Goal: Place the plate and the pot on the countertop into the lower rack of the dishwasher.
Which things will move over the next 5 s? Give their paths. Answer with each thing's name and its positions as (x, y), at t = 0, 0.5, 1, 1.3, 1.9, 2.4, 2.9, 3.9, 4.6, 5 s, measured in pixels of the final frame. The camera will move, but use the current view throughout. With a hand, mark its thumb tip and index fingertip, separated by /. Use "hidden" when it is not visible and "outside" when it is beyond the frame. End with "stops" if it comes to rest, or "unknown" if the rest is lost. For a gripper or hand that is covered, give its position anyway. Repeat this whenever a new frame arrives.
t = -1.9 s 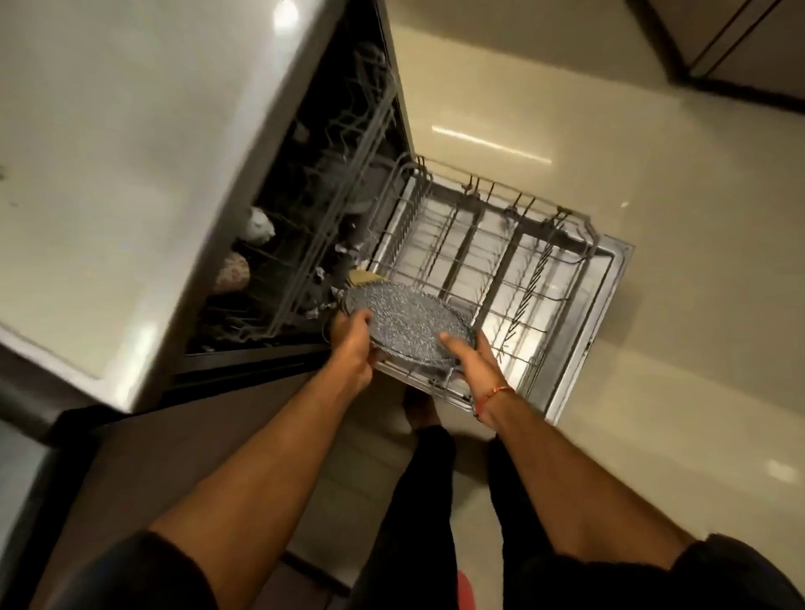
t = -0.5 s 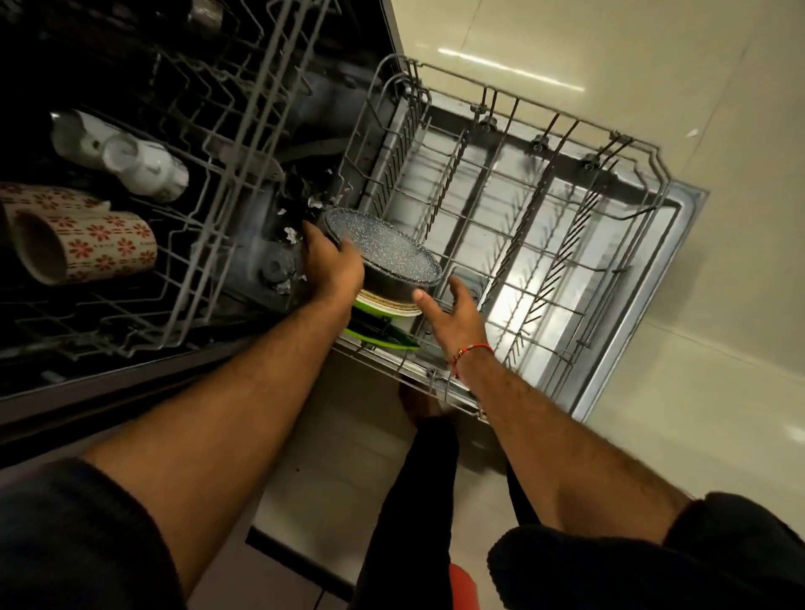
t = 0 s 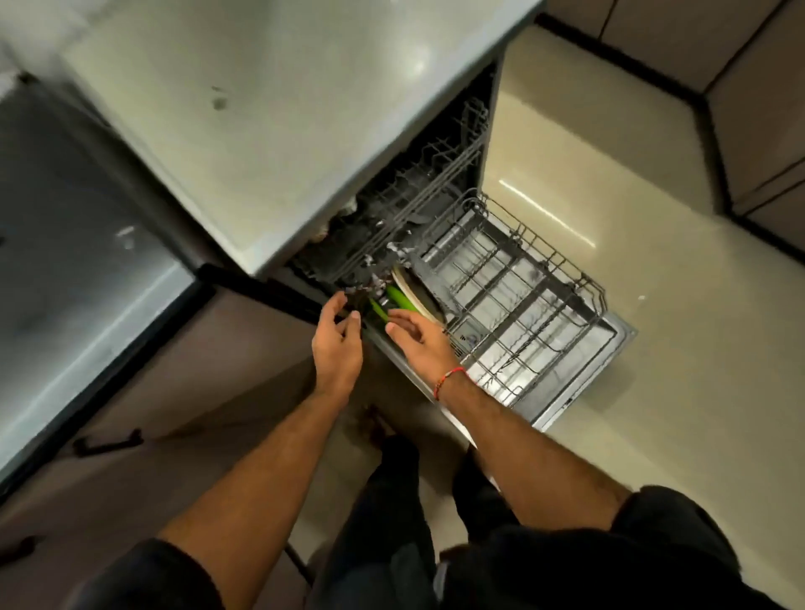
grey speckled plate: hidden outside outside outside outside outside (144, 382) (495, 244) (475, 256) (464, 259)
left hand: (349, 315)/(338, 296) outside outside outside outside outside (70, 372)/(78, 354) (464, 217)/(457, 210) (453, 223)/(448, 230) (435, 237)/(437, 241)
right hand: (383, 332)/(382, 321) (24, 435)/(14, 422) outside outside outside outside (225, 345)/(208, 345) (523, 283)/(525, 275) (493, 288)/(495, 277) (485, 293)/(492, 276)

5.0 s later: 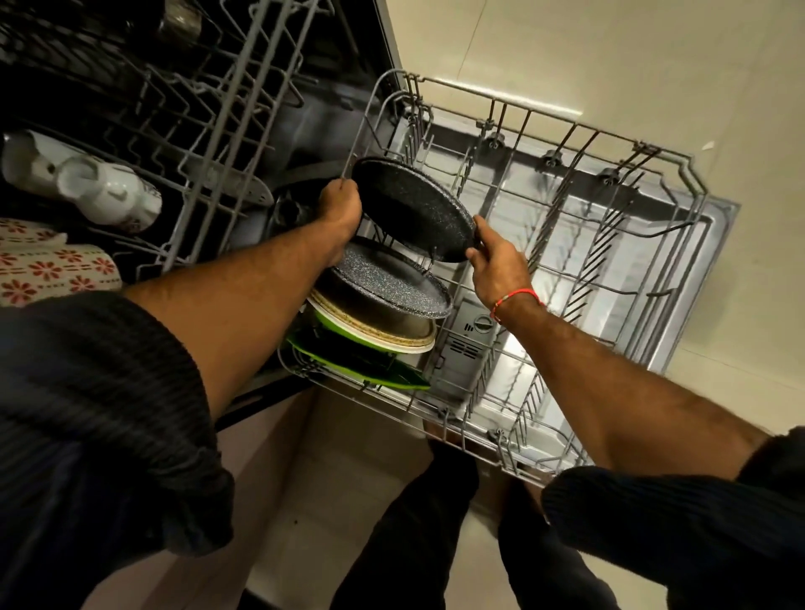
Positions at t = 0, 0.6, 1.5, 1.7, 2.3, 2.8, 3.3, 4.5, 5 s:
left hand: (347, 190)/(358, 196) (108, 532)/(166, 428) unknown
right hand: (475, 255)/(475, 219) (421, 506)/(364, 448) unknown

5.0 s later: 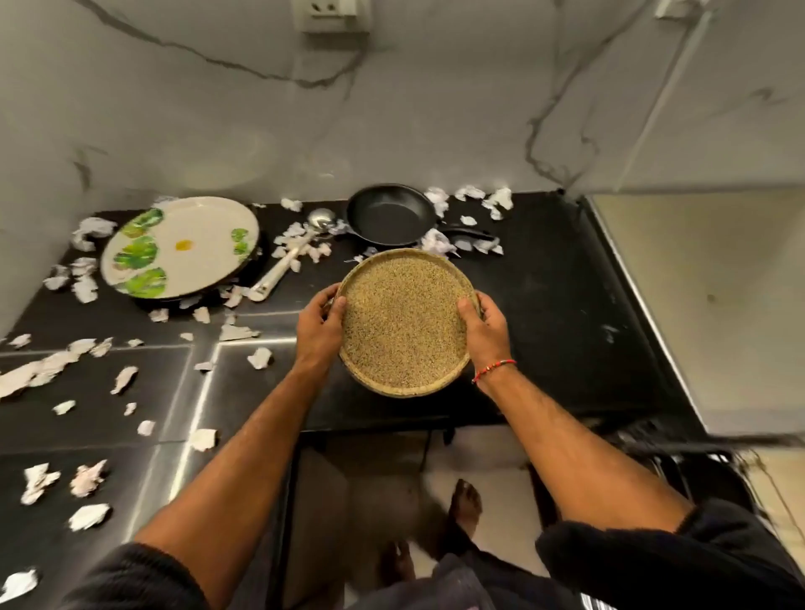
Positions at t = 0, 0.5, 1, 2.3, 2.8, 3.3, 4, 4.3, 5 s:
tan speckled plate: (405, 322) (625, 403) outside outside (798, 518) (779, 507) (765, 504) stops
left hand: (349, 303)/(350, 291) (566, 348)/(574, 340) outside outside (763, 471)/(782, 468) (750, 465)/(763, 462) (736, 464)/(738, 453) (775, 506)/(779, 494) outside
right hand: (467, 305)/(462, 299) (705, 411)/(710, 400) outside outside outside outside (790, 563)/(802, 554) outside outside

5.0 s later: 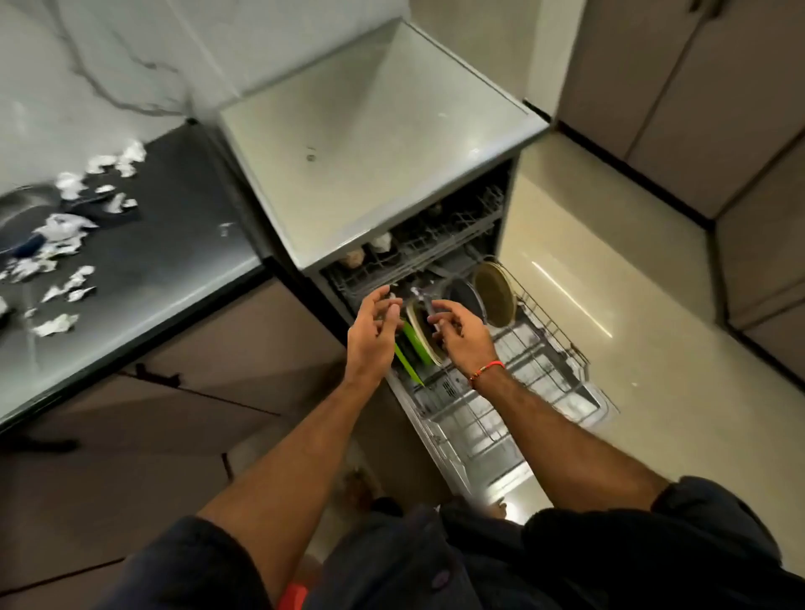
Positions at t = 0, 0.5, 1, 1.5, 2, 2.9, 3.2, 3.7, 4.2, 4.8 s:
white plate with green leaf print: hidden outside outside outside outside outside outside outside (52, 286) (296, 297)
left hand: (390, 309)/(384, 293) (115, 375)/(104, 358) outside outside outside outside outside outside outside (214, 257)/(217, 249)
right hand: (438, 323)/(425, 307) (180, 353)/(157, 344) outside outside outside outside outside outside (113, 256)/(118, 246) (384, 328)/(389, 312)

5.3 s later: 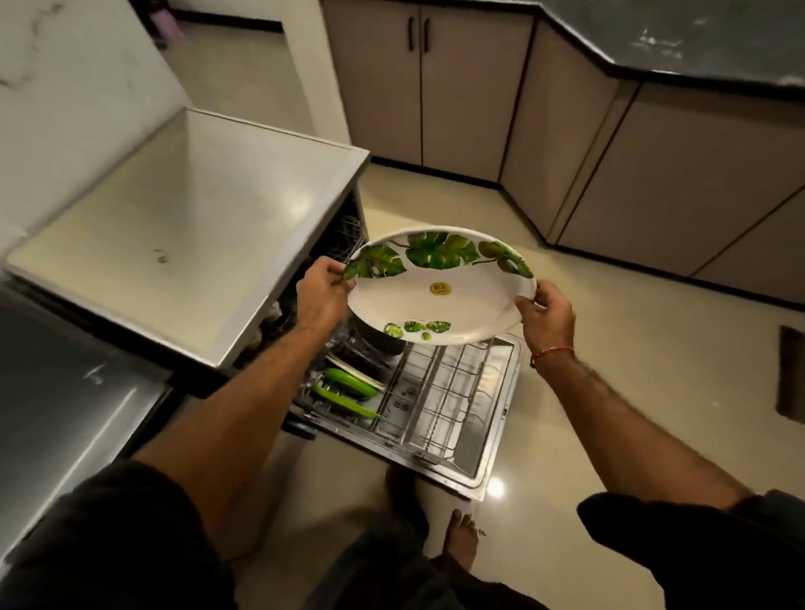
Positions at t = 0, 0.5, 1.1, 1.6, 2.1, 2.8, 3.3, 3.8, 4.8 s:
white plate with green leaf print: (439, 285) (475, 279) (464, 304) (456, 308) stops
left hand: (354, 281)/(347, 275) (415, 275)/(413, 268) (423, 294)/(422, 288) (423, 307)/(411, 281) (432, 318)/(425, 294) (315, 395)/(289, 371) outside outside outside
right hand: (518, 302)/(517, 287) (531, 292)/(526, 288) (504, 319)/(499, 314) (500, 330)/(493, 321) (483, 323)/(479, 310) (343, 363)/(322, 355) (7, 609)/outside outside outside

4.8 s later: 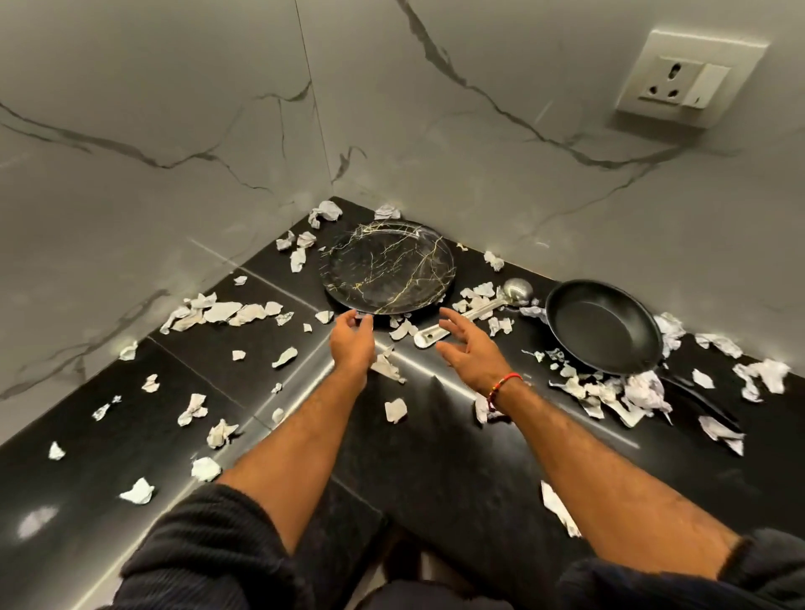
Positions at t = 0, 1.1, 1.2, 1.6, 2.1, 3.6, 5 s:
black marble-pattern plate: (387, 267) (413, 312) (452, 347) (590, 444) outside hidden outside
left hand: (368, 315)/(357, 313) (347, 310)/(339, 285) (369, 318)/(371, 295) (504, 386)/(509, 359) outside outside outside
right hand: (440, 346)/(442, 309) (509, 346)/(536, 324) (542, 356)/(567, 337) (713, 474)/(713, 461) outside unknown

